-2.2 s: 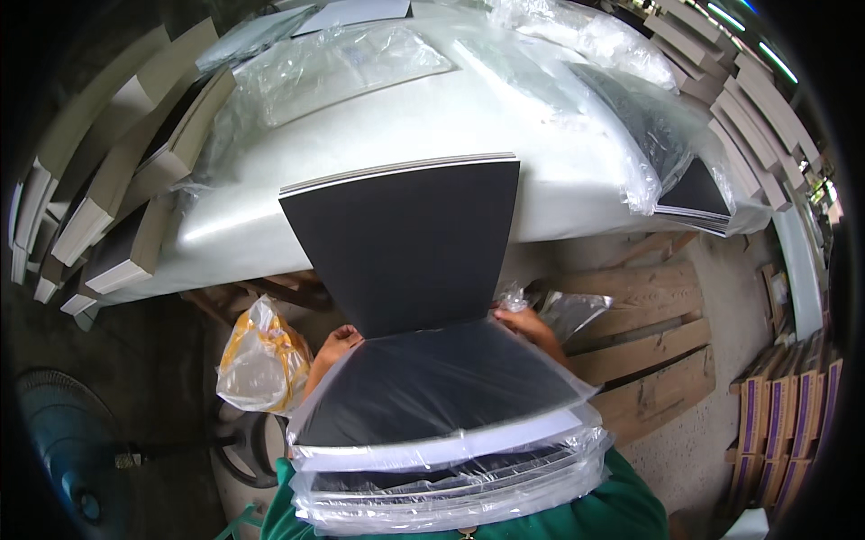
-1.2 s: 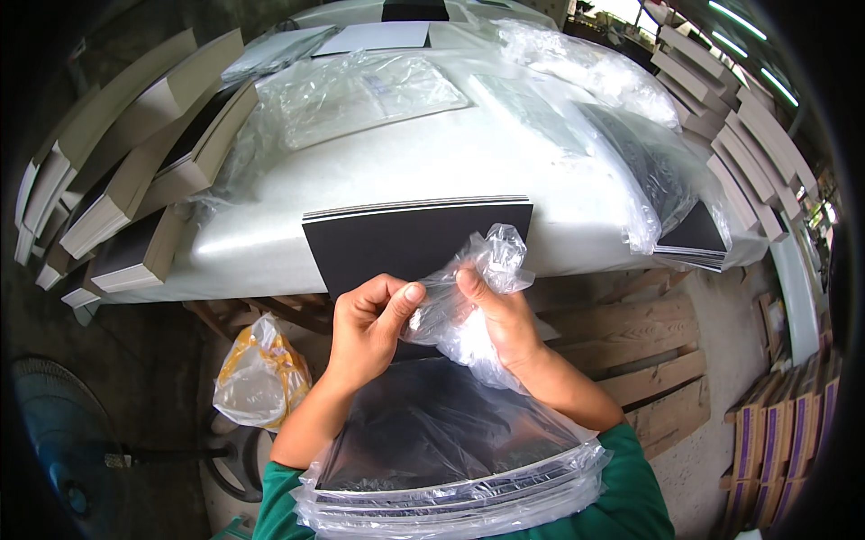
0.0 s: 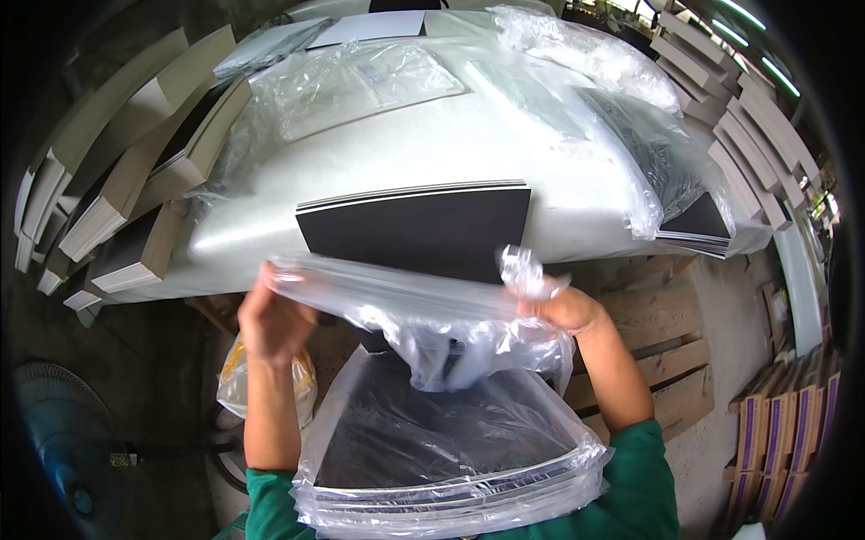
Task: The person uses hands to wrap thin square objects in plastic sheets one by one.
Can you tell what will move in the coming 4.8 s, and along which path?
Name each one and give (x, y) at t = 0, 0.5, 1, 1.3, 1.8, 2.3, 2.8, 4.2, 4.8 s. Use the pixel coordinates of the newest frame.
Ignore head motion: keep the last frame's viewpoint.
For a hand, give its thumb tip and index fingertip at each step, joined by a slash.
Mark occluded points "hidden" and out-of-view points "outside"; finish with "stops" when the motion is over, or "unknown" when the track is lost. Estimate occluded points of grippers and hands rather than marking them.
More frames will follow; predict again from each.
black and white square board: (416, 254) (416, 254) (416, 254) (409, 301) (428, 325) (440, 387) (429, 418) (439, 415) (439, 415)
clear plastic bag: (412, 308) (454, 313) (428, 246) (413, 299) (423, 322) (436, 391) (429, 419) (439, 420) (439, 420)
left hand: (299, 295)/(325, 293) (340, 333)/(367, 329) (307, 276)/(307, 239) (313, 309)/(296, 280) (305, 323)/(316, 318) (342, 363)/(346, 359) (353, 346)/(353, 345) (417, 292)/(418, 306) (406, 289)/(411, 299)
right hand: (526, 291)/(509, 296) (583, 286)/(539, 261) (563, 223)/(560, 186) (556, 270)/(542, 245) (562, 278)/(560, 254) (510, 344)/(503, 340) (494, 350)/(498, 348) (449, 281)/(441, 281) (467, 285)/(458, 302)

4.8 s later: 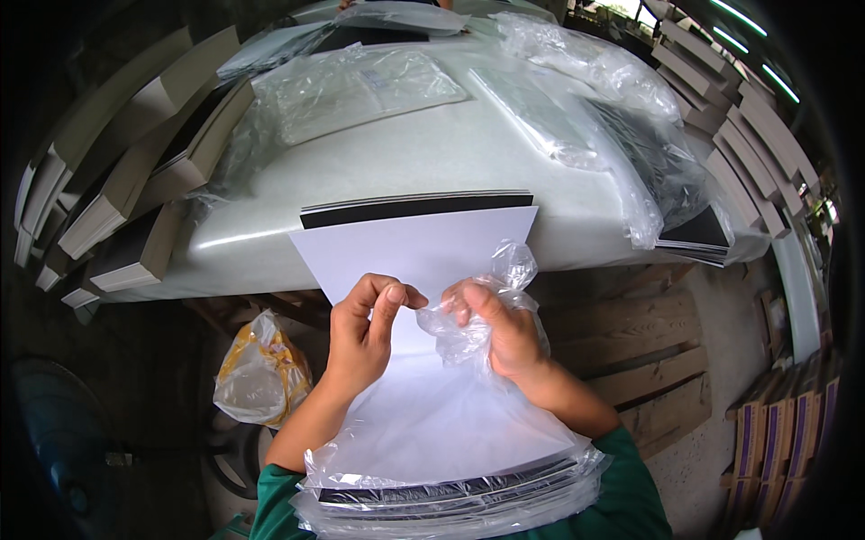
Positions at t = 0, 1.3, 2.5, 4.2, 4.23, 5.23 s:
clear plastic bag: (470, 317) (420, 336) (447, 429) stops
clear plastic bag: hidden hidden (533, 340) (480, 296) (480, 302) (462, 339)
left hand: (409, 295)/(414, 305) (289, 374)/(293, 358) (344, 353)/(342, 354) (442, 312)/(444, 312) (439, 312)/(441, 316) (421, 285)/(422, 321)
right hand: (469, 292)/(460, 309) (541, 284)/(544, 273) (535, 307)/(526, 306) (480, 297)/(490, 303) (481, 300)/(496, 309) (487, 354)/(456, 301)

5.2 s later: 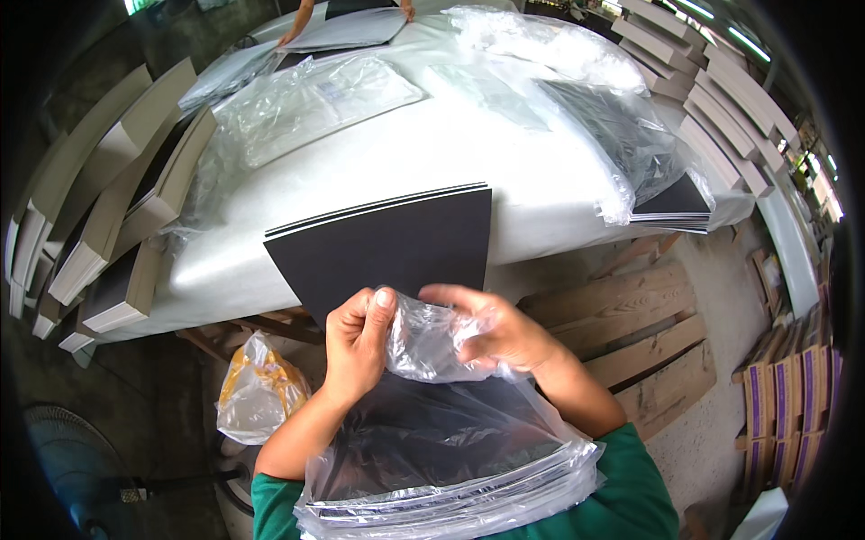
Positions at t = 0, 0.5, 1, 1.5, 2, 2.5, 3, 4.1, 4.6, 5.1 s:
black and white square board: (392, 256) (392, 256) (392, 256) (392, 256) (392, 256) (395, 337) (426, 392) (435, 431) stops
black and white square board: hidden hidden hidden hidden hidden (383, 259) (383, 259) (426, 411) (397, 305) (384, 285)
clear plastic bag: (435, 340) (482, 358) (423, 340) (405, 347) (390, 243) (411, 340) (428, 395) (433, 434) stops
clear plastic bag: hidden hidden hidden hidden (513, 318) (530, 351) (575, 363) (523, 333) (542, 333) (457, 313)
left hand: (388, 292)/(394, 326) (469, 407)/(459, 399) (303, 318)/(321, 320) (276, 316)/(296, 321) (289, 273)/(275, 247) (313, 362)/(314, 365) (342, 376)/(346, 371) (316, 496)/(375, 417) (305, 324)/(272, 289) (456, 347)/(459, 333)
right hand: (460, 354)/(428, 303) (510, 320)/(519, 308) (510, 288)/(490, 296) (504, 351)/(472, 337) (525, 209)/(520, 193) (536, 279)/(533, 267) (482, 332)/(479, 336) (610, 333)/(586, 300) (595, 291)/(578, 267) (468, 248)/(395, 242)

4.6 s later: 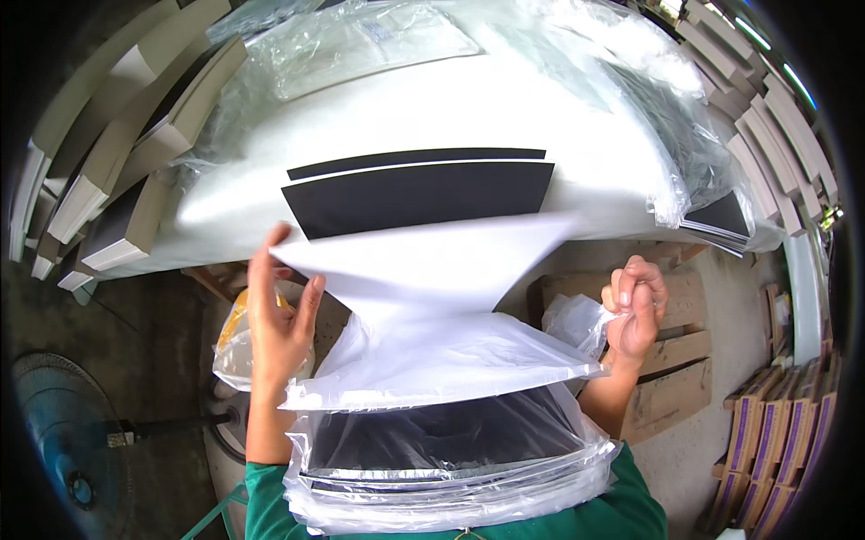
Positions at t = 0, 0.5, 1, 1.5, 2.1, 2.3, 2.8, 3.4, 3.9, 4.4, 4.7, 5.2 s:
black and white square board: (426, 267) (422, 246) (422, 246) (422, 246) (422, 246) (422, 246) (422, 246) (422, 246) (422, 246) (422, 246) (402, 258) (448, 329)
clear plastic bag: (578, 324) (496, 287) (465, 284) (460, 306) (454, 294) (467, 296) (464, 304) (448, 331) (479, 315) (431, 333) (412, 221) (453, 326)
left hand: (321, 278)/(288, 234) (489, 325)/(493, 309) (457, 318)/(442, 312) (437, 295)/(431, 299) (437, 285)/(439, 288) (449, 298)/(448, 300) (442, 294)/(442, 297) (384, 302)/(400, 313) (394, 374)/(396, 362) (281, 412)/(312, 400) (288, 223)/(283, 224) (343, 319)/(355, 313)
right hand: (641, 291)/(627, 262) (530, 220)/(445, 197) (476, 262)/(463, 244) (456, 280)/(456, 286) (468, 270)/(465, 229) (462, 275)/(457, 264) (455, 273)/(464, 295) (505, 338)/(518, 336) (587, 253)/(561, 256) (556, 283)/(570, 268) (571, 199)/(571, 171) (570, 297)/(551, 273)

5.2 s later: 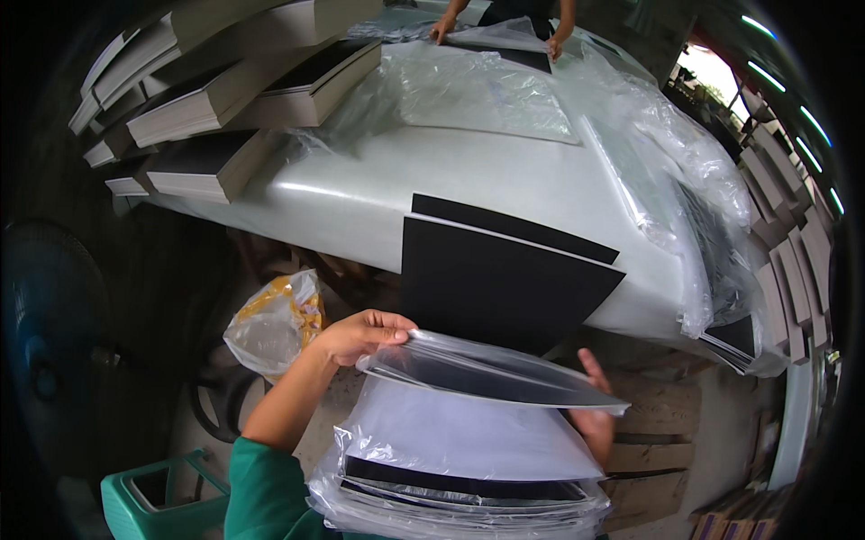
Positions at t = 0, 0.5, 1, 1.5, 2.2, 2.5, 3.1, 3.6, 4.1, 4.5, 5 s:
black and white square board: (487, 374) (478, 408) (476, 439) stops
clear plastic bag: (487, 374) (464, 407) (475, 439) stops
bunch of clear plastic bags: (331, 135) (331, 135) (349, 123) (436, 325) (462, 347) (501, 353) (529, 320) (506, 340) (515, 337) (513, 342) (528, 350)
left hand: (403, 335)/(413, 334) (398, 337)/(399, 338) (315, 159)/(311, 153) (419, 359)/(437, 336) (426, 341)/(428, 309) (460, 373)/(478, 317) (529, 355)/(530, 336) (518, 318)/(513, 299) (519, 303)/(514, 314) (514, 319)/(501, 320) (514, 296)/(506, 303)
right hand: (593, 376)/(582, 352) (513, 359)/(518, 355) (607, 337)/(610, 330) (500, 353)/(510, 333) (524, 378)/(519, 367) (542, 356)/(542, 337) (545, 351)/(563, 291) (546, 319)/(539, 302) (543, 309)/(547, 309) (551, 319)/(548, 320) (548, 340)/(558, 351)

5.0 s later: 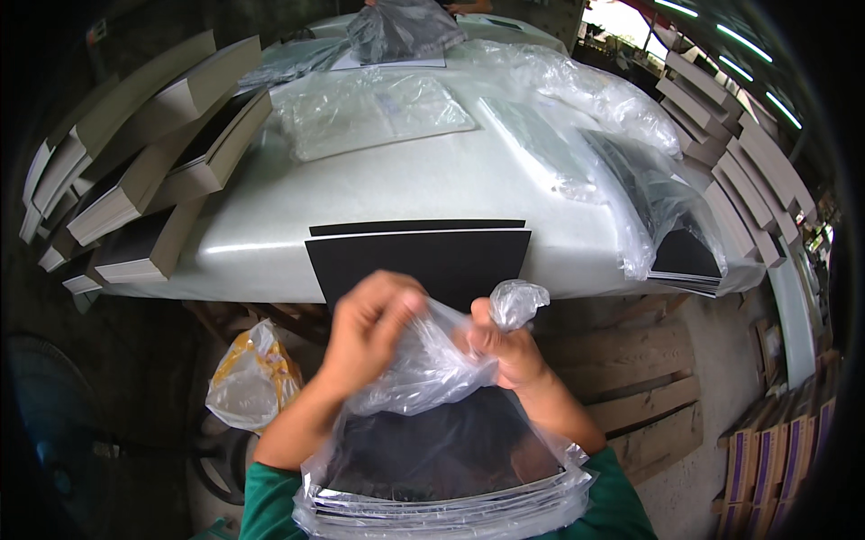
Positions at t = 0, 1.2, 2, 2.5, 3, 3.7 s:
black and white square board: (422, 277) (422, 277) (429, 339) (405, 357) (432, 376) (434, 420)
clear plastic bag: (430, 354) (449, 351) (433, 355) (407, 359) (431, 377) (434, 423)
bunch of clear plastic bags: (466, 344) (556, 315) (566, 343) (543, 376) (584, 350) (513, 298)
left hand: (418, 301)/(418, 308) (358, 388)/(370, 390) (330, 360)/(331, 359) (343, 368)/(346, 367) (311, 340)/(313, 349) (433, 355)/(424, 360)
right hand: (468, 333)/(487, 340) (565, 306)/(519, 279) (544, 325)/(544, 310) (477, 359)/(472, 360) (649, 320)/(641, 316) (570, 242)/(514, 209)

